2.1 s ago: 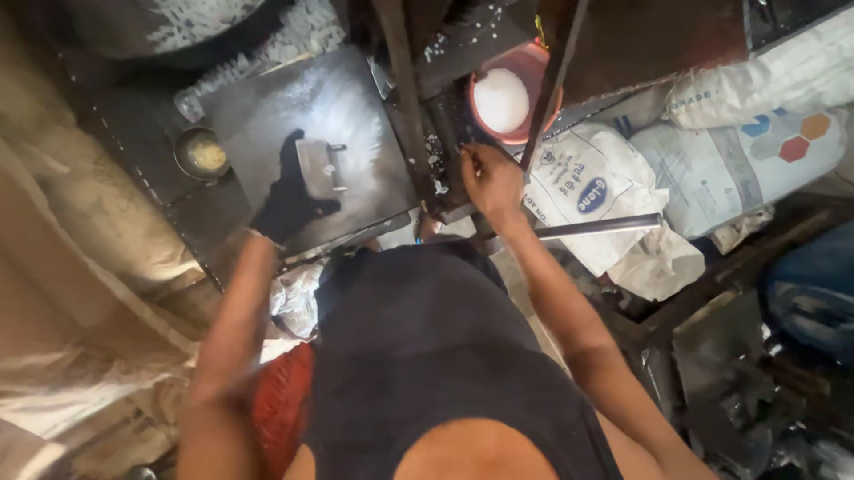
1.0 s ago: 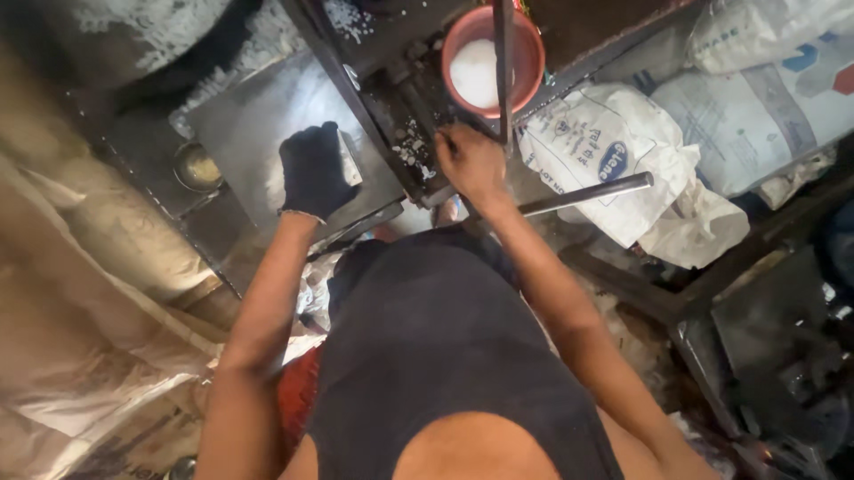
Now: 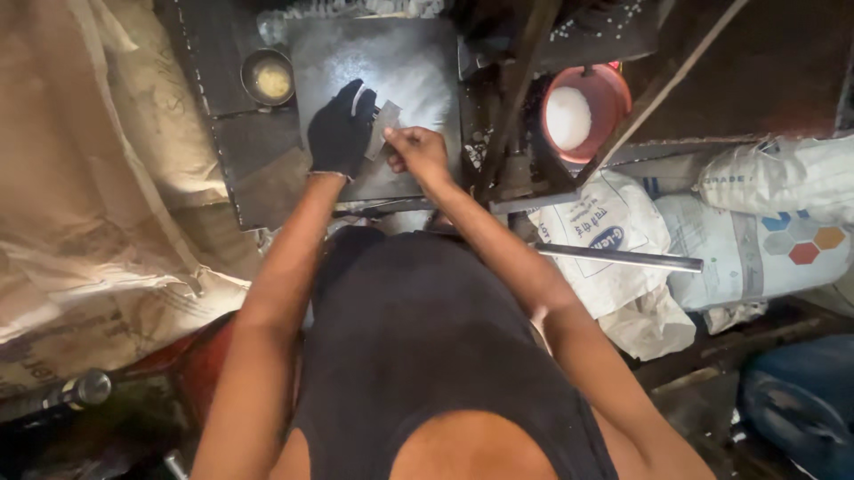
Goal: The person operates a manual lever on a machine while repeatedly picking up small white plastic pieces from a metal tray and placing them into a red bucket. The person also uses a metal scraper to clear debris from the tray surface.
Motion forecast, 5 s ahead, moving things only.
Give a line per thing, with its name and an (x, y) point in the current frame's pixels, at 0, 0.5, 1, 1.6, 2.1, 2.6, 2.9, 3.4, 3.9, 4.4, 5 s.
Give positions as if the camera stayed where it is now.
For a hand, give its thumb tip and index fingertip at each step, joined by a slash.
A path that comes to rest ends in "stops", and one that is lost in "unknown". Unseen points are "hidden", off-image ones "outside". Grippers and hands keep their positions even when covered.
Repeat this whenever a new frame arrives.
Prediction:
steel mold block with pins: (380, 129) (383, 129) (375, 124) (364, 109) (360, 121) (361, 125) (361, 125) (361, 125) (363, 111) (389, 91) (470, 42)
flat steel mold half: (468, 57) hidden hidden hidden hidden hidden hidden (413, 134) (380, 130) (398, 105) (469, 51)
small white molded plastic piece: hidden (392, 142) (411, 150) hidden hidden hidden hidden hidden hidden hidden hidden
left hand: (370, 97)/(358, 82) (372, 91)/(361, 78) (344, 117)/(343, 97) (377, 149)/(318, 96) (361, 139)/(337, 120) (456, 122)/(439, 96) (479, 73)/(479, 61) (405, 161)/(396, 141) (346, 122)/(338, 100) (393, 127)/(370, 81) (461, 61)/(441, 29)
right hand: (389, 132)/(390, 142) (403, 149)/(399, 152) (423, 165)/(418, 172) (379, 83)/(349, 37) (372, 105)/(354, 88) (534, 148)/(536, 148) (540, 146)/(542, 144) (450, 184)/(453, 163) (371, 133)/(400, 104) (497, 163)/(496, 155) (528, 142)/(532, 139)

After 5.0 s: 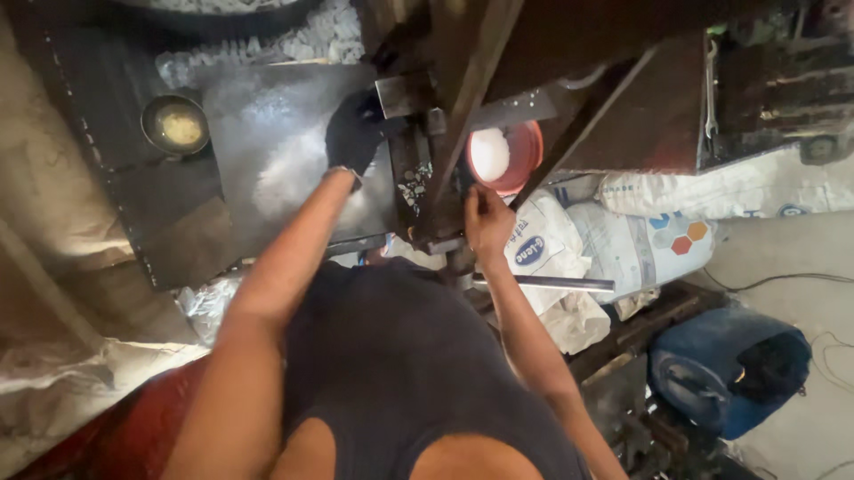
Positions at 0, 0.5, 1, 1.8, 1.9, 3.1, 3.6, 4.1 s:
steel T-bar screw handle: (463, 277) (463, 277) (462, 276) (452, 272) (449, 267) (484, 281) stops
green machine lever: hidden hidden hidden hidden hidden (850, 22) outside outside
left hand: (400, 120)/(376, 89) (421, 108)/(409, 77) (327, 193)/(331, 184) (340, 303)/(334, 292) (340, 305)/(332, 295) (430, 191)/(437, 185) (436, 188)/(443, 188) (442, 190)/(448, 190)
right hand: (473, 189)/(476, 186) (477, 184)/(479, 182) (511, 275)/(517, 270) (617, 241)/(589, 223) (613, 213)/(587, 210) outside outside outside

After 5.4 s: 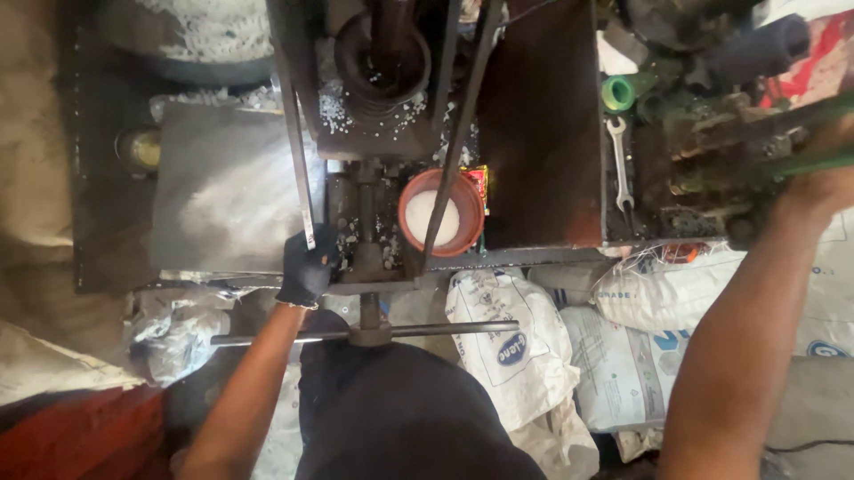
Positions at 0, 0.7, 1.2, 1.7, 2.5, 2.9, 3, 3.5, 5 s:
steel mold block with pins: (339, 165) (339, 165) (339, 165) (339, 165) (339, 165) (339, 169) (339, 170) (340, 174) (215, 209)
green machine lever: (787, 147) (802, 103) (728, 127) hidden hidden hidden hidden hidden hidden
left hand: (333, 233)/(338, 240) (318, 233)/(321, 222) (267, 344)/(256, 335) (276, 346)/(266, 345) (289, 293)/(297, 289) (220, 246)/(176, 223) (223, 247)/(178, 224) (329, 192)/(318, 168) (177, 269)/(180, 261)
right hand: (833, 109)/(825, 129) (848, 212)/(824, 225) (764, 268)/(772, 268) (541, 318)/(527, 328) (220, 350)/(230, 342) (248, 318)/(250, 312) (280, 286)/(280, 283) (388, 172)/(385, 168) (204, 247)/(251, 203)

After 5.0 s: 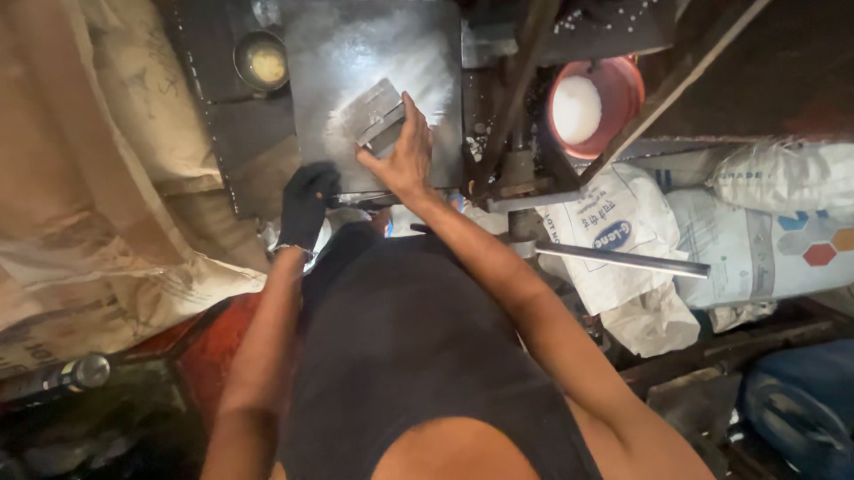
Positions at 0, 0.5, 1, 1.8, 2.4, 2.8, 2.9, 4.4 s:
steel mold block with pins: (371, 109) (369, 109) (369, 109) (385, 128) (434, 122) (436, 123) (434, 127) (370, 118)
flat steel mold half: (382, 127) (417, 136) hidden hidden hidden (483, 40) (483, 40) hidden
left hand: (330, 180)/(330, 171) (414, 154)/(410, 119) (473, 63)/(472, 47) (402, 158)/(383, 94) (437, 153)/(434, 93) (433, 150)/(446, 95) (423, 155)/(440, 95) (330, 127)/(323, 102)
right hand: (360, 154)/(411, 99) (441, 177)/(452, 148) (544, 141)/(547, 136) (545, 136)/(548, 144) (544, 136)/(550, 149) (543, 143)/(548, 149) (545, 144)/(550, 146) (427, 115)/(420, 117)

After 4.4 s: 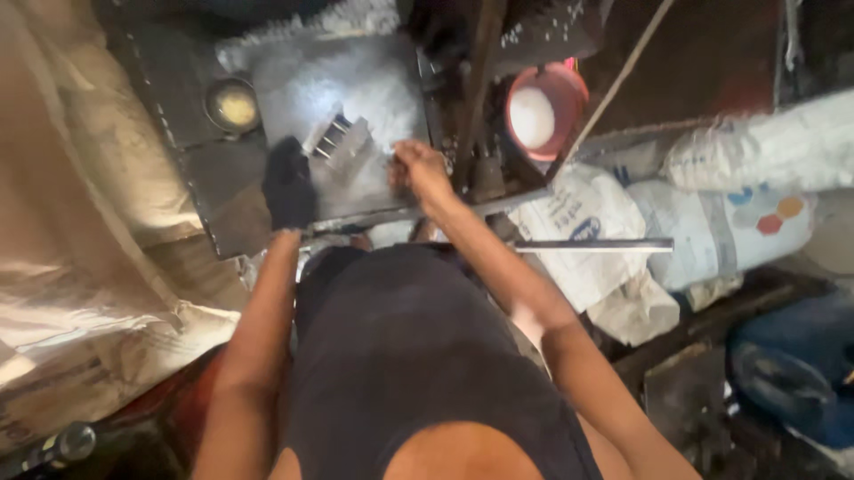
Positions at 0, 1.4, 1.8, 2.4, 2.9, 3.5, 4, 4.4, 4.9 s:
steel mold block with pins: (342, 149) (353, 147) (353, 147) (327, 140) (356, 120) (441, 54) (444, 55) hidden hidden
flat steel mold half: hidden hidden (430, 116) (363, 157) (369, 132) (443, 70) hidden hidden hidden
left hand: (303, 162)/(294, 140) (443, 101)/(431, 75) (434, 118)/(426, 103) (309, 170)/(298, 153) (368, 150)/(341, 114) (436, 82)/(409, 44) (451, 75)/(438, 44) (385, 109)/(393, 104) (399, 201)/(400, 186)
right hand: (396, 140)/(390, 142) (520, 159)/(523, 156) (505, 167)/(508, 162) (355, 165)/(379, 132) (438, 181)/(434, 171) (504, 150)/(509, 150) (503, 148)/(505, 154) (539, 206)/(541, 203) (492, 223)/(480, 225)

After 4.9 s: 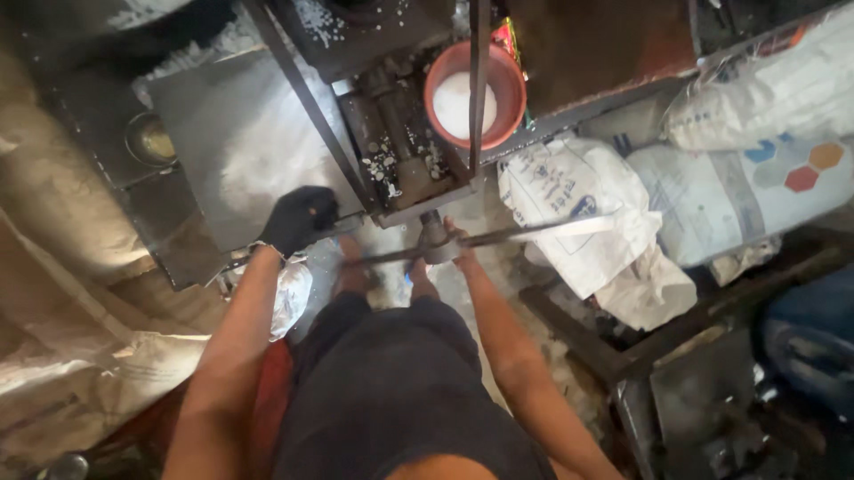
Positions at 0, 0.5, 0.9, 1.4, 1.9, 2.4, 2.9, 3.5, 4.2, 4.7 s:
steel T-bar screw handle: (438, 247) (448, 225) (444, 233) (457, 244) stops
left hand: (329, 214)/(331, 197) (366, 268)/(357, 268) (375, 271)/(360, 273) (382, 157)/(386, 148) (388, 151)/(396, 145) (391, 154)/(400, 154) (388, 156)/(397, 154) (389, 153)/(397, 154) (384, 152)/(392, 146) (382, 169)/(373, 161)
right hand: (445, 220)/(439, 222) (618, 148)/(593, 153) (607, 145)/(581, 173) (747, 84)/(762, 76) outside outside outside outside outside outside

